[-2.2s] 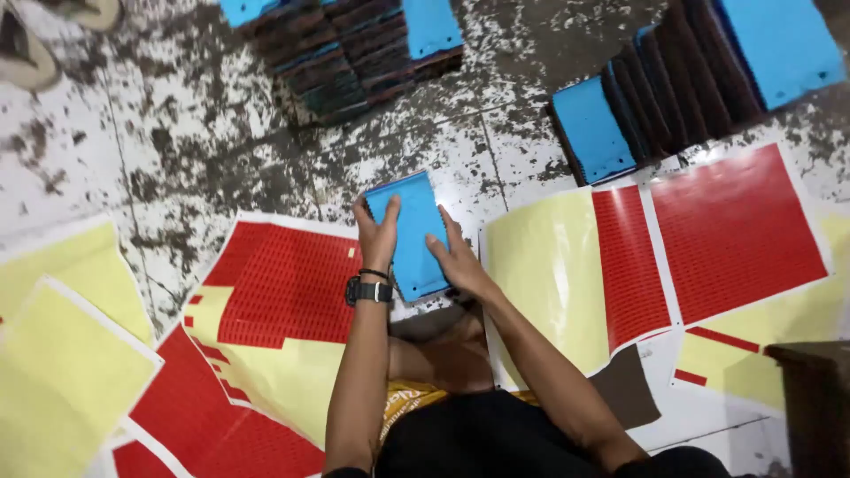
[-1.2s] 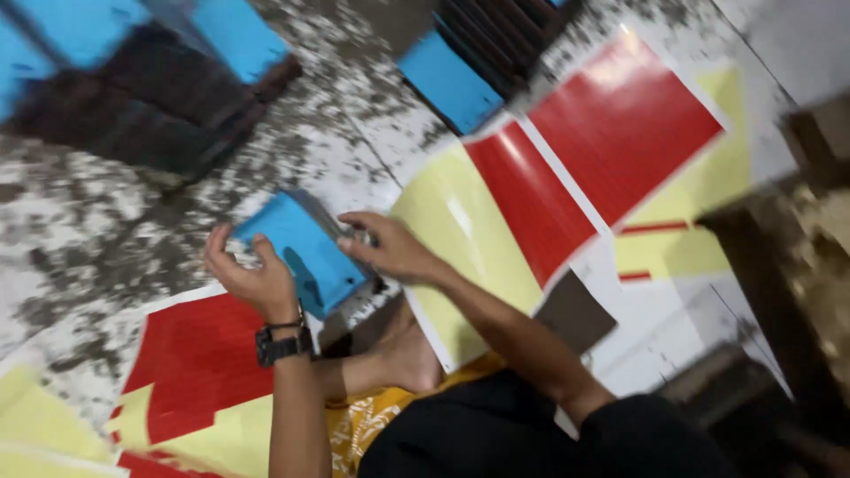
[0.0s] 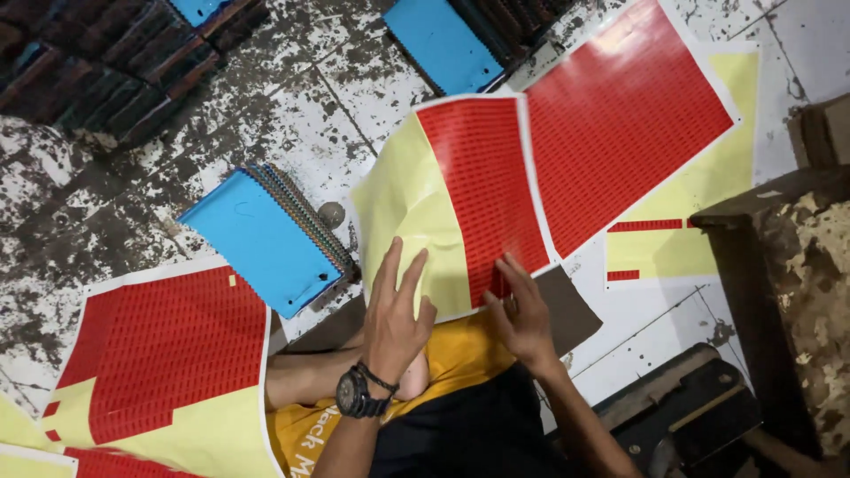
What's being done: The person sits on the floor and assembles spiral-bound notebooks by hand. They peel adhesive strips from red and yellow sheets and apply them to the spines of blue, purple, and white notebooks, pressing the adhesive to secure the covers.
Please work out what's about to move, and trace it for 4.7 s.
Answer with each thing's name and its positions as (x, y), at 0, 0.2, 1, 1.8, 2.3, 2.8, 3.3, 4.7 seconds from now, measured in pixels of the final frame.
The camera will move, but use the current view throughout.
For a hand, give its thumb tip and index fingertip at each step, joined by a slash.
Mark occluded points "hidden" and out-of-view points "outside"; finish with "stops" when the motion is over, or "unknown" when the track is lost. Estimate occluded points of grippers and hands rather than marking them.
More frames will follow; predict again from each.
half-peeled yellow and red sticker sheet: (454, 206) (438, 204) (430, 202) (433, 201) (432, 204) (434, 201) (435, 202) (440, 198)
left hand: (423, 298)/(426, 250) (427, 291)/(416, 266) (471, 280)/(474, 254) (475, 292)/(479, 282) (481, 282)/(478, 280) (471, 284)/(474, 263) (474, 281)/(459, 247) (472, 283)/(450, 239)
right hand: (487, 295)/(499, 261) (489, 283)/(492, 251) (484, 283)/(501, 269) (486, 284)/(495, 281) (493, 287)/(489, 282) (484, 278)/(494, 275) (486, 280)/(503, 266) (483, 274)/(490, 272)

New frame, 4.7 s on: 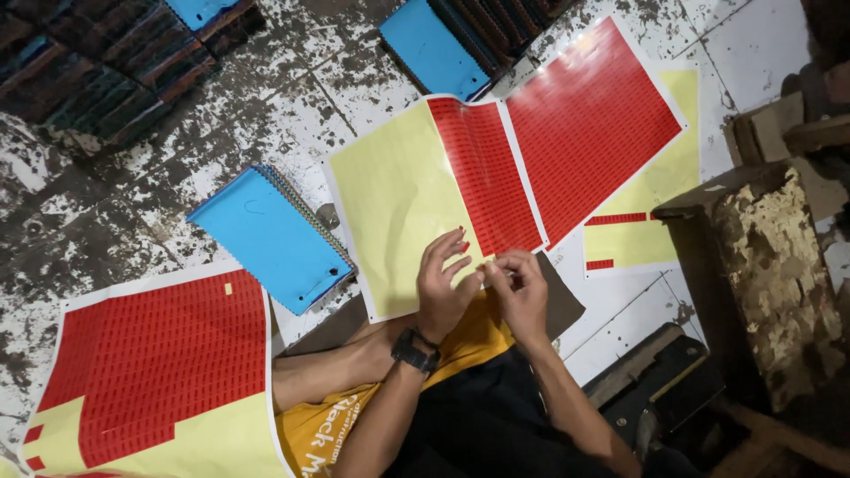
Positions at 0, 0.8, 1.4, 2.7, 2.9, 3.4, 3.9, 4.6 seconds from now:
batch of small red stickers: (464, 244) (447, 239) (442, 233) (428, 237) (418, 230) (354, 216) (201, 281) (194, 269)
left hand: (482, 273)/(459, 233) (450, 249)/(436, 224) (419, 241)/(420, 217) (388, 247)/(402, 226) (372, 240)/(389, 217) (301, 241)/(321, 211) (165, 305)/(218, 276) (142, 296)/(196, 271)
right hand: (489, 265)/(494, 264) (485, 252)/(492, 251) (478, 252)/(493, 246) (479, 244)/(490, 238) (476, 246)/(482, 245) (362, 314)/(373, 303) (252, 269)/(241, 259) (233, 260)/(228, 260)

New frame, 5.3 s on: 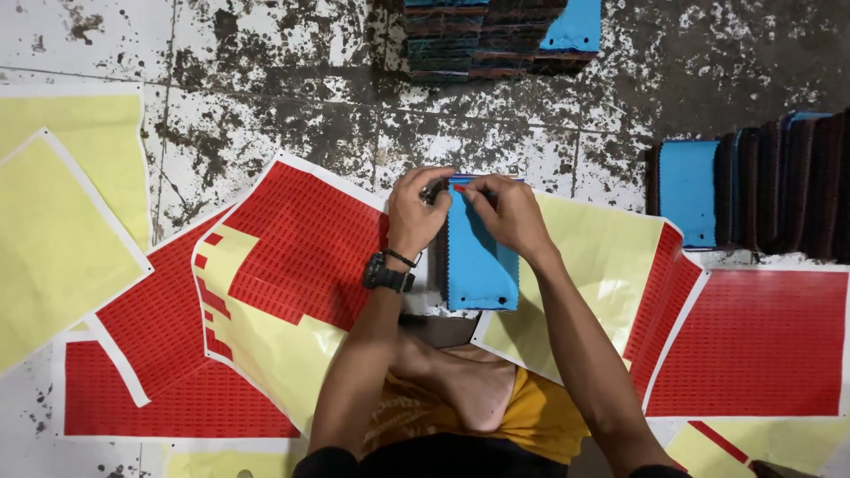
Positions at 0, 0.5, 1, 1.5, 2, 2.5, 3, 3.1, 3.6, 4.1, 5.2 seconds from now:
batch of small red stickers: hidden hidden (432, 183) (458, 202) (454, 199) (450, 197) (446, 194) (454, 201) hidden hidden hidden
left hand: (445, 194)/(454, 172) (459, 186)/(454, 175) (428, 205)/(429, 176) (446, 214)/(463, 185) (451, 196)/(456, 174) (456, 187)/(454, 170) (426, 197)/(434, 165) (437, 202)/(448, 168) (451, 192)/(455, 168) (451, 187)/(452, 167) (458, 193)/(460, 174)
right hand: (471, 191)/(466, 190) (463, 196)/(465, 189) (475, 188)/(474, 191) (471, 205)/(467, 200) (474, 195)/(470, 193) (475, 184)/(473, 179) (470, 230)/(470, 216) (466, 211)/(464, 200) (472, 190)/(466, 193) (481, 183)/(481, 189) (474, 195)/(470, 192)

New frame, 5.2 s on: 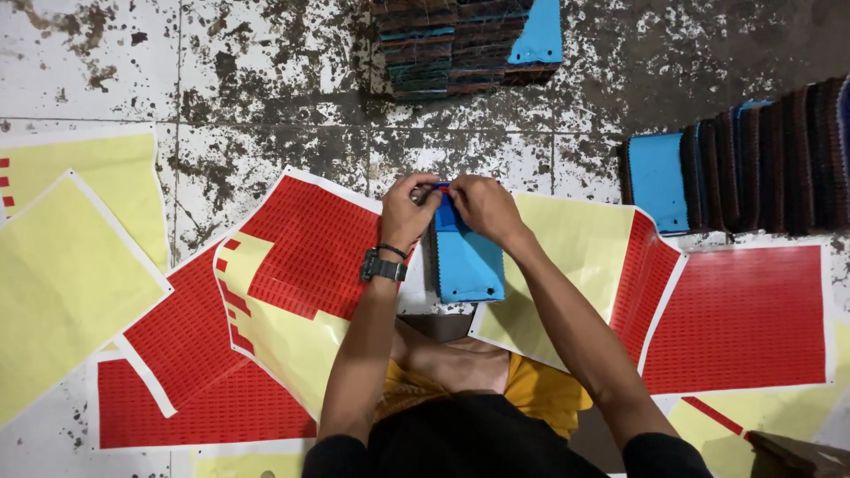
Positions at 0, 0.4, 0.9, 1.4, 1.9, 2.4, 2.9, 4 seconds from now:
left hand: (438, 197)/(439, 180) (444, 194)/(438, 184) (422, 170)/(429, 165) (424, 181)/(423, 174) (442, 198)/(436, 183) (429, 193)/(424, 180) (434, 169)/(439, 162) (438, 192)/(432, 189)
right hand: (454, 197)/(450, 195) (463, 191)/(459, 174) (453, 228)/(451, 217) (448, 214)/(445, 211) (454, 195)/(452, 196) (464, 184)/(464, 189) (448, 229)/(441, 220) (451, 195)/(450, 195)

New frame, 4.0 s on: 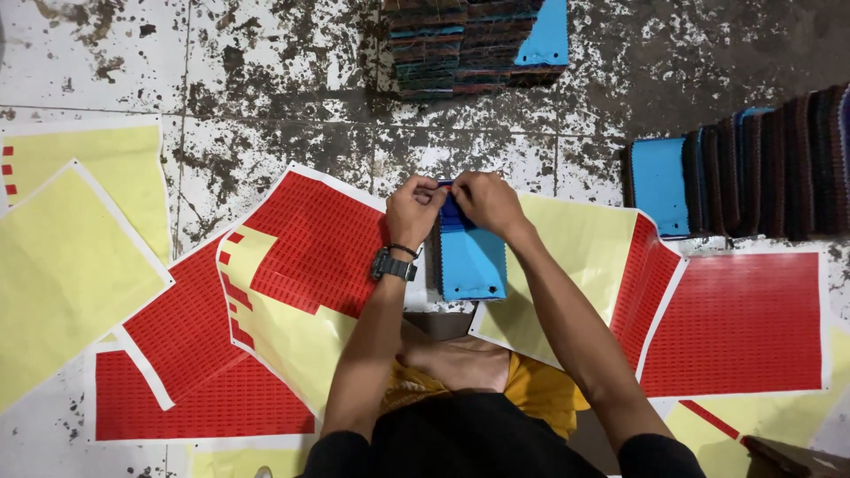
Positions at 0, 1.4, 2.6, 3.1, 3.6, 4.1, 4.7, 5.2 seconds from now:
left hand: (443, 191)/(437, 187) (428, 190)/(431, 178) (437, 192)/(457, 189) (436, 193)/(454, 189) (446, 210)/(454, 196) (447, 210)/(455, 197) (582, 321)/(597, 309) (592, 360)/(609, 333)
right hand: (455, 194)/(455, 194) (463, 199)/(461, 199) (467, 212)/(477, 219) (477, 228)/(464, 193) (490, 262)/(480, 247) (480, 311)/(473, 298) (646, 327)/(650, 315) (612, 343)/(619, 345)

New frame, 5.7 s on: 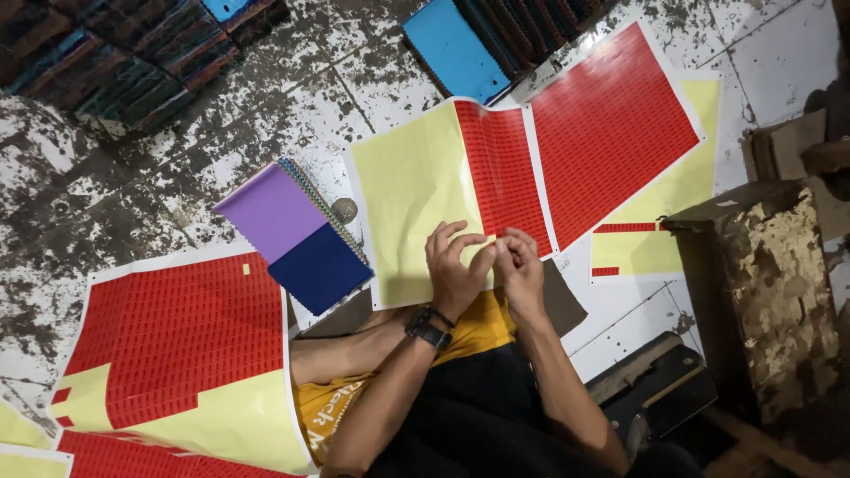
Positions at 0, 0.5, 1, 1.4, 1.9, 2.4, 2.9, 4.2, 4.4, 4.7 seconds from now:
batch of small red stickers: hidden (480, 238) (475, 220) (465, 217) (461, 220) (461, 220) (462, 214) (440, 206) stops
left hand: (490, 249)/(483, 243) (478, 242)/(475, 244) (492, 243)/(477, 219) (473, 238)/(458, 216) (466, 236)/(451, 215) (467, 239)/(453, 215) (476, 241)/(455, 211) (417, 216)/(426, 200) stops
right hand: (499, 244)/(497, 244) (486, 241)/(496, 233) (497, 238)/(495, 239) (481, 235)/(494, 227) (484, 231)/(497, 226) (480, 230)/(495, 226) (487, 235)/(493, 232) (482, 218)/(493, 213) (486, 214)/(494, 212) (488, 214)/(492, 213)

